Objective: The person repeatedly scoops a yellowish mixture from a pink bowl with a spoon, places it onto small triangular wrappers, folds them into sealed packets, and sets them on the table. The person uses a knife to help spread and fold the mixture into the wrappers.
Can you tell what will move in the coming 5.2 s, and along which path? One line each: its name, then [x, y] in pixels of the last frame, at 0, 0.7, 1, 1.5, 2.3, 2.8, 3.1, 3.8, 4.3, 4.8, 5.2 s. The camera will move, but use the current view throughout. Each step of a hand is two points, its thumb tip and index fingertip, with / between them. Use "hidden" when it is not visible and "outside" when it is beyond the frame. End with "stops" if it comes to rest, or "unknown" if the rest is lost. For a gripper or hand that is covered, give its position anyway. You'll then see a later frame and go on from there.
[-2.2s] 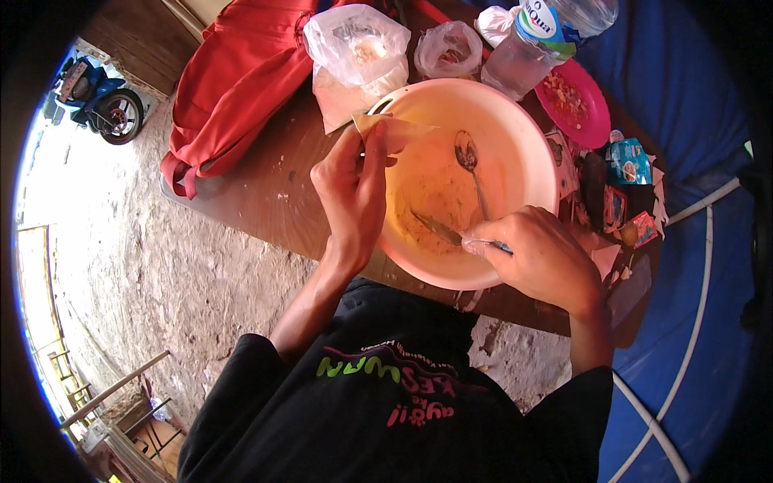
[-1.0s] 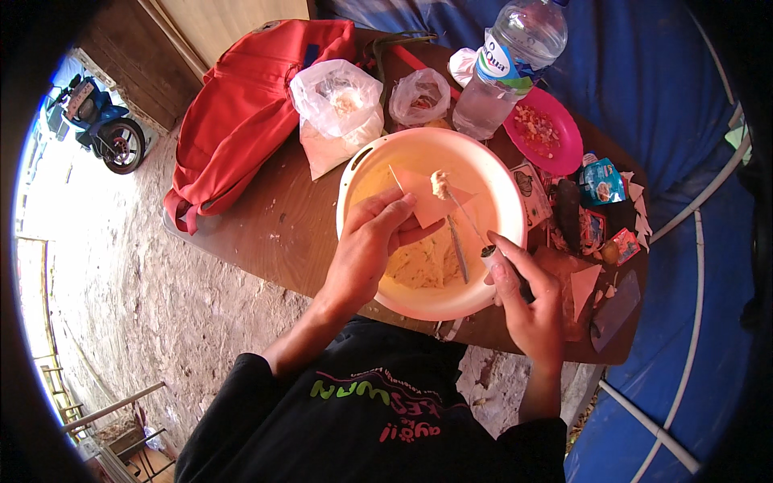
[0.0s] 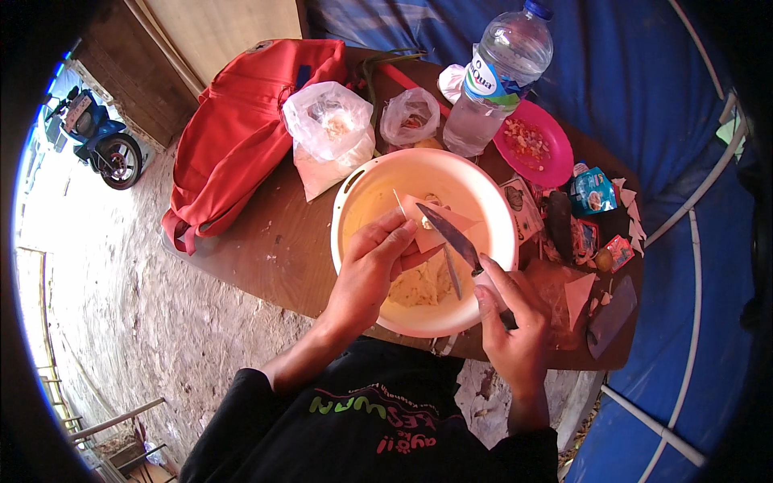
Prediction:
kitchen knife with pink and gray handle: [475, 264] [473, 277] [480, 287] [445, 284] [432, 299] [489, 259] [485, 262] [523, 263] [481, 258] [493, 267] [518, 263]
small triangular wonton wrapper: [434, 226] [442, 236] [442, 236] [386, 186] [381, 188] [399, 207] [404, 212] [394, 209] [413, 224] [411, 228] [388, 214]
left hand: [410, 219]/[432, 205] [408, 221]/[431, 220] [406, 218]/[429, 216] [359, 181]/[387, 167] [354, 183]/[379, 163] [370, 188]/[397, 176] [383, 192]/[407, 179] [367, 192]/[398, 179] [390, 204]/[421, 195] [383, 207]/[415, 201] [360, 194]/[391, 184]
right hand: [481, 291]/[484, 256] [483, 305]/[481, 277] [491, 313]/[489, 286] [463, 297]/[465, 279] [444, 304]/[442, 296] [500, 284]/[499, 255] [496, 285]/[493, 252] [526, 286]/[528, 255] [488, 282]/[490, 251] [499, 286]/[502, 258] [522, 284]/[527, 254]

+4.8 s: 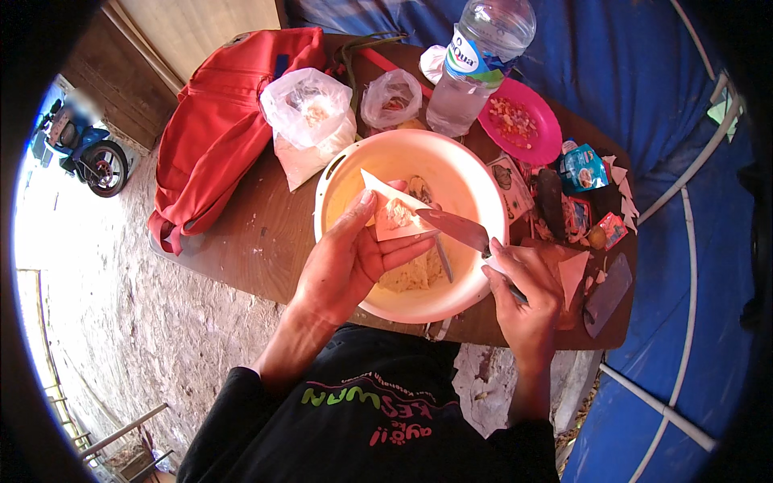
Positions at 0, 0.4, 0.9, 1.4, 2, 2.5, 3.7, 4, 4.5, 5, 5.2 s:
kitchen knife with pink and gray handle: [483, 248] [507, 242] [437, 272] [414, 288] [472, 275] [497, 246] [549, 260] [560, 269] stops
small triangular wonton wrapper: [396, 211] [372, 198] [350, 191] [343, 184] [365, 202] [434, 261] [433, 229] [463, 266] [470, 285] stops
left hand: [366, 191]/[399, 184] [340, 179]/[373, 168] [325, 186]/[357, 168] [330, 187]/[345, 164] [334, 191]/[368, 173] [411, 239]/[442, 231] [414, 223]/[436, 205] [442, 258]/[476, 242] [449, 273]/[484, 272] [457, 293]/[487, 264] [459, 316]/[489, 270]
right hand: [491, 267]/[493, 238] [514, 264]/[518, 233] [460, 271]/[459, 262] [439, 288]/[431, 283] [502, 279]/[488, 268] [504, 261]/[510, 239] [529, 279]/[545, 262] [522, 282]/[541, 243] [453, 326]/[473, 254] [461, 308]/[479, 278] [464, 303]/[484, 284]

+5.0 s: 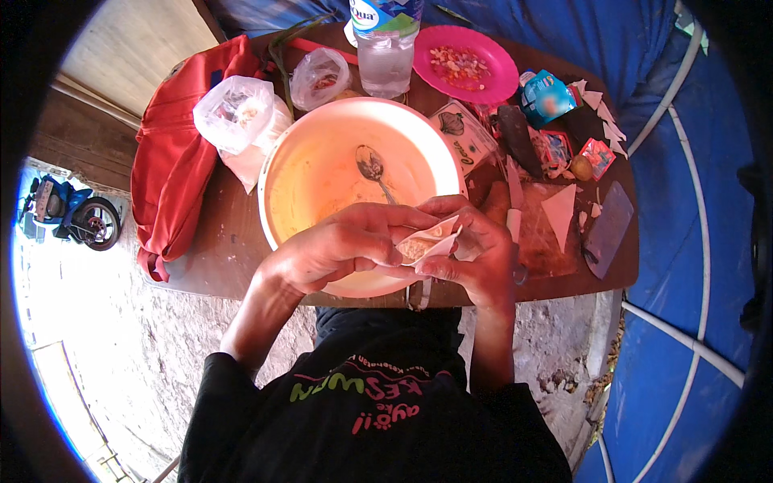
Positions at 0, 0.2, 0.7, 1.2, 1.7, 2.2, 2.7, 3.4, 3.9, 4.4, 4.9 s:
small triangular wonton wrapper: [428, 244] [428, 243] [432, 235] [431, 241] [416, 227] [404, 212] [394, 214] [399, 215] [398, 190] [401, 186] [420, 197]
left hand: [403, 256]/[440, 218] [412, 281]/[442, 225] [421, 264]/[434, 226] [413, 258]/[418, 237] [402, 225]/[389, 177] [404, 224]/[379, 168] [402, 229]/[377, 168] [401, 224]/[390, 176] [371, 189]/[397, 176] [379, 191]/[390, 171] [398, 212]/[384, 172]
right hand: [419, 271]/[433, 235] [421, 266]/[441, 241] [424, 253]/[434, 241] [426, 260]/[431, 234] [429, 239]/[436, 219] [429, 233]/[441, 199] [423, 233]/[412, 207] [428, 232]/[428, 217] [409, 231]/[422, 174] [410, 228]/[429, 185] [412, 219]/[422, 201]

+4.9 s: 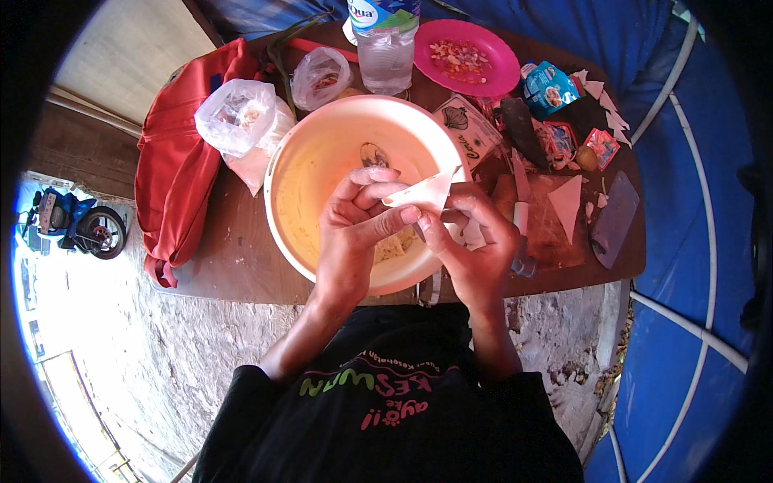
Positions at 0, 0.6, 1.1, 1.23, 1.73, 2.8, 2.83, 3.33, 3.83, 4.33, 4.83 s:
small triangular wonton wrapper: [428, 193] [421, 232] [620, 149] [638, 143] [607, 119] hidden hidden hidden hidden hidden hidden
large triangular wonton wrapper: [566, 202] [566, 202] [566, 202] [566, 202] [566, 202] [566, 202] [566, 202] [566, 202] [563, 199] [570, 189] [547, 218]
left hand: [406, 210]/[390, 169] [402, 228]/[379, 171] [307, 197]/[309, 208] [277, 197]/[291, 221] [249, 194]/[266, 218] [292, 198]/[300, 205] [286, 196]/[298, 205] [284, 205]/[247, 170] [253, 195]/[224, 185] [418, 217]/[411, 172] [514, 218]/[513, 222]
right hand: [420, 216]/[430, 198] [447, 241]/[448, 228] [632, 167]/[630, 164] [644, 151]/[643, 150] [604, 112]/[607, 112] [514, 183]/[520, 181] [518, 188]/[525, 188] [464, 182]/[476, 134] [550, 212]/[572, 216] [559, 196]/[570, 191] [534, 229]/[534, 214]

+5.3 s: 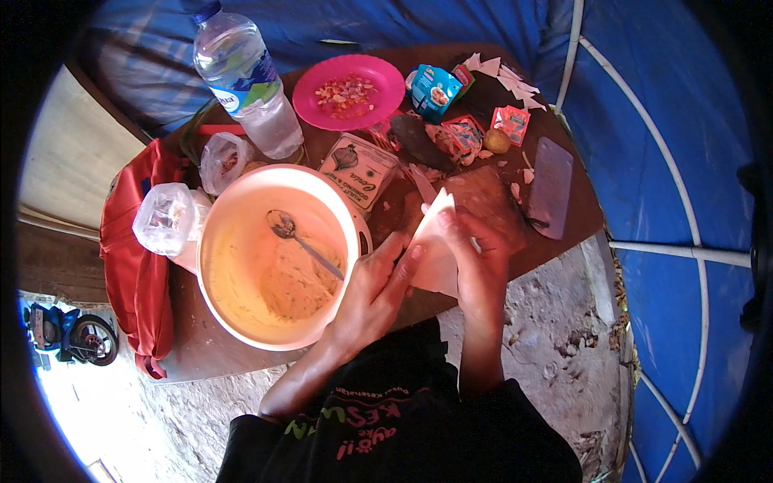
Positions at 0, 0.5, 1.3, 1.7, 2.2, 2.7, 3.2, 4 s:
kitchen knife with pink and gray handle: [424, 188] [424, 188] [424, 188] [424, 188] [546, 249] [509, 257] [467, 255] [206, 336]
large triangular wonton wrapper: [436, 248] [436, 272] [398, 247] [372, 248] [470, 225] [465, 213] stops
left hand: [416, 249]/[413, 263] [417, 252]/[419, 275] [398, 242]/[398, 238] [370, 246]/[362, 236] [469, 221]/[460, 215] [447, 204]/[435, 178] [461, 244]/[471, 257] [288, 308]/[301, 302]
right hand: [444, 218]/[429, 212] [462, 217]/[425, 213] [431, 272]/[428, 260] [443, 236]/[451, 225] [530, 262]/[532, 253] [498, 271]/[497, 256] [482, 273]/[470, 267] [301, 281]/[274, 259]

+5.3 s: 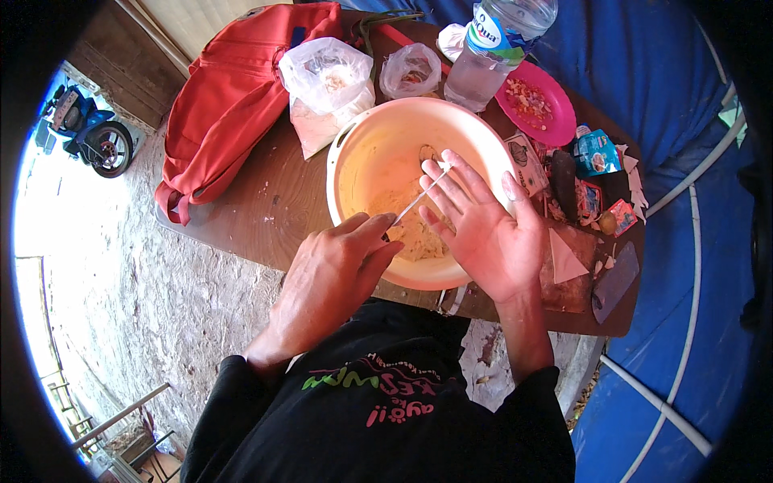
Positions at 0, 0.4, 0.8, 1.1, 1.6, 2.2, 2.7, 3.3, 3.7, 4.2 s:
kitchen knife with pink and gray handle: [396, 222] [354, 219] [500, 230] [590, 305] [562, 299] [558, 295] [560, 293] [563, 287] stops
left hand: [393, 249]/[390, 224] [373, 230]/[373, 234] [475, 219]/[504, 225] [570, 288]/[577, 279] [547, 271]/[564, 246] stops
right hand: [513, 174]/[446, 155] [465, 209]/[457, 183] [494, 306]/[487, 280] [562, 335]/[559, 324] [543, 314]/[554, 303] [539, 313]/[548, 303] [537, 309]/[555, 297] [543, 308]/[557, 291] [551, 307]/[561, 291] [555, 300]/[562, 286]

